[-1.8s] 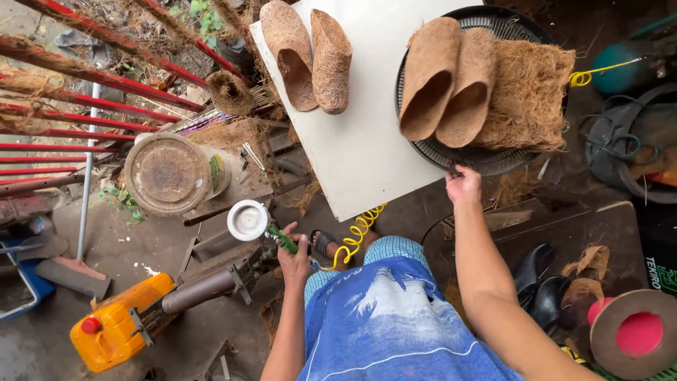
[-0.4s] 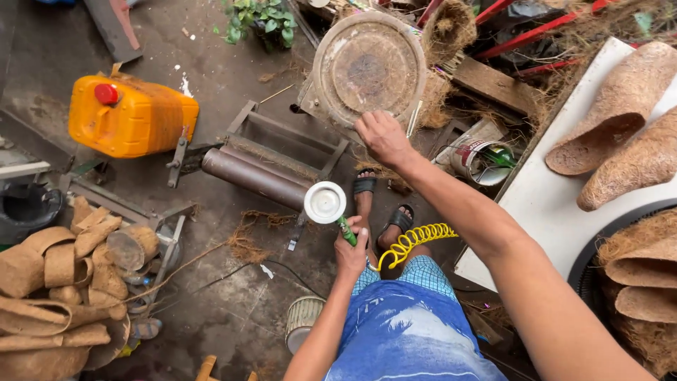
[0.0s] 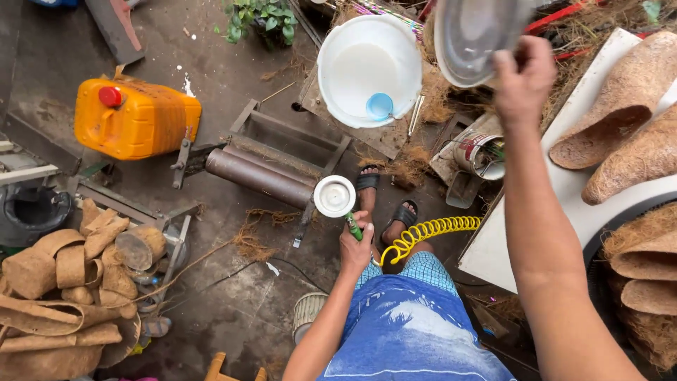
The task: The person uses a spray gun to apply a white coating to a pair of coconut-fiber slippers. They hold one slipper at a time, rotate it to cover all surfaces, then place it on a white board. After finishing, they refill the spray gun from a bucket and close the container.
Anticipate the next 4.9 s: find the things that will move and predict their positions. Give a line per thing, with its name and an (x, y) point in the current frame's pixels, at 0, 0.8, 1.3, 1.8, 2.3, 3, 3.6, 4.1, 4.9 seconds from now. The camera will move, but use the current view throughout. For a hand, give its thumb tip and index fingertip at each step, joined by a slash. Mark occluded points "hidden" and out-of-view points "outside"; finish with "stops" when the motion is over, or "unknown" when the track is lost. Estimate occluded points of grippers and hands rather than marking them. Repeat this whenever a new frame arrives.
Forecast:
green spray gun with metal cup and coiled hose: (345, 212) (394, 225) (431, 251) (420, 263) (409, 236) (366, 196) (343, 177) (347, 169) (357, 137)
large round gray bucket lid: (478, 34) (495, 244) (522, 249) (512, 240) stops
small white spray gun cup cap: (334, 196) (386, 203) (438, 227) (481, 239) (522, 249) hidden hidden hidden (501, 238)
small blue plastic scoop: (380, 105) (380, 105) (380, 105) (380, 105) (380, 105) (380, 105) (375, 109) (382, 106) (368, 124)
left hand: (369, 224)/(368, 219) (414, 247)/(413, 233) (437, 274)/(438, 259) (422, 277)/(424, 269) (413, 261)/(416, 250) (375, 212)/(373, 202) (350, 190)/(348, 182) (352, 186)/(350, 175) (348, 164)/(347, 153)
right hand: (498, 57)/(508, 50) (545, 289)/(542, 280) (559, 294)/(588, 281) (477, 282)/(488, 252) (535, 232)/(529, 242) (394, 130)/(393, 113) (381, 128)/(385, 116) (394, 115)/(390, 115) (395, 118)/(382, 123)

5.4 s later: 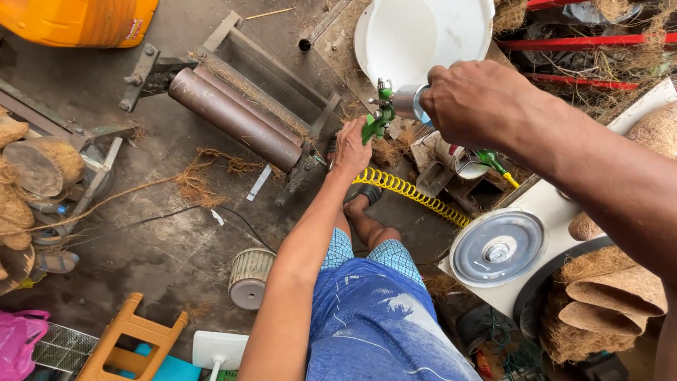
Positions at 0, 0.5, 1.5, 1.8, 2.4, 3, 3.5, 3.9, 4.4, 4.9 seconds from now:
green spray gun with metal cup and coiled hose: (387, 109) (384, 102) (376, 124) (368, 117) (376, 94) (382, 94) (382, 98) (386, 112) (389, 135) (398, 153)
small blue plastic scoop: (422, 105) (461, 63) (406, 39) (396, 35) (455, 60) (453, 76) (458, 61) (423, 78) stops
left hand: (370, 140)/(368, 119) (370, 133)/(368, 119) (361, 141)/(362, 129) (360, 135)/(349, 120) (368, 129)/(361, 115) (375, 129)/(369, 116) (377, 130)/(369, 117) (381, 136)/(374, 124) (387, 154)/(379, 138) (410, 173)/(404, 166)
right hand: (434, 103)/(446, 109) (489, 58)/(473, 66) (402, 47)/(402, 54) (418, 45)/(412, 47) (489, 81)/(481, 72) (475, 95)/(473, 90) (462, 87)/(462, 80) (431, 98)/(426, 99) (420, 97)/(420, 97) (520, 241)/(527, 239)

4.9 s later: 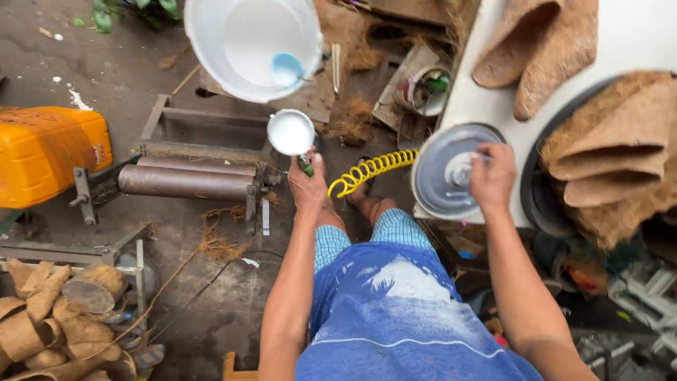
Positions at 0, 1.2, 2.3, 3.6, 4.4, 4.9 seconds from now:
green spray gun with metal cup and coiled hose: (296, 145) (374, 161) (375, 157) (391, 156) (379, 154) (377, 153)
small white spray gun cup cap: (461, 170) (472, 181) (452, 192) hidden (451, 173) (416, 182)
left hand: (316, 156)/(311, 153) (381, 183)/(380, 175) (380, 185)/(376, 173) (386, 186)/(375, 169) (379, 185)/(365, 167) (380, 180)/(374, 166)
right hand: (473, 157)/(476, 152) (465, 196)/(477, 196) (451, 203)/(458, 205) (547, 135)/(550, 149) (454, 160)/(459, 155) (398, 208)/(406, 198)

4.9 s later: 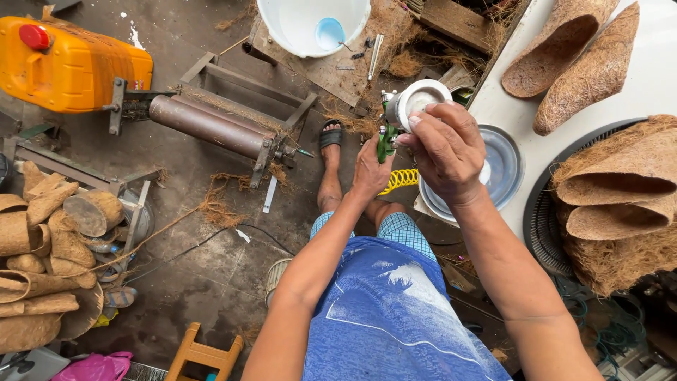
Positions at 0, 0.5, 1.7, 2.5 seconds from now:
green spray gun with metal cup and coiled hose: (394, 123) (395, 123) (378, 142) (338, 155)
large round gray bucket lid: (479, 173) (479, 173) (465, 174) (444, 3)
small white spray gun cup cap: (424, 105) (421, 106) (387, 122) (340, 135)
left hand: (390, 150)/(387, 135) (390, 150)/(387, 134) (384, 152)/(378, 141) (346, 160)/(330, 147)
right hand: (401, 133)/(412, 119) (429, 136)/(456, 98) (515, 167)/(522, 153) (489, 39)/(494, 22)

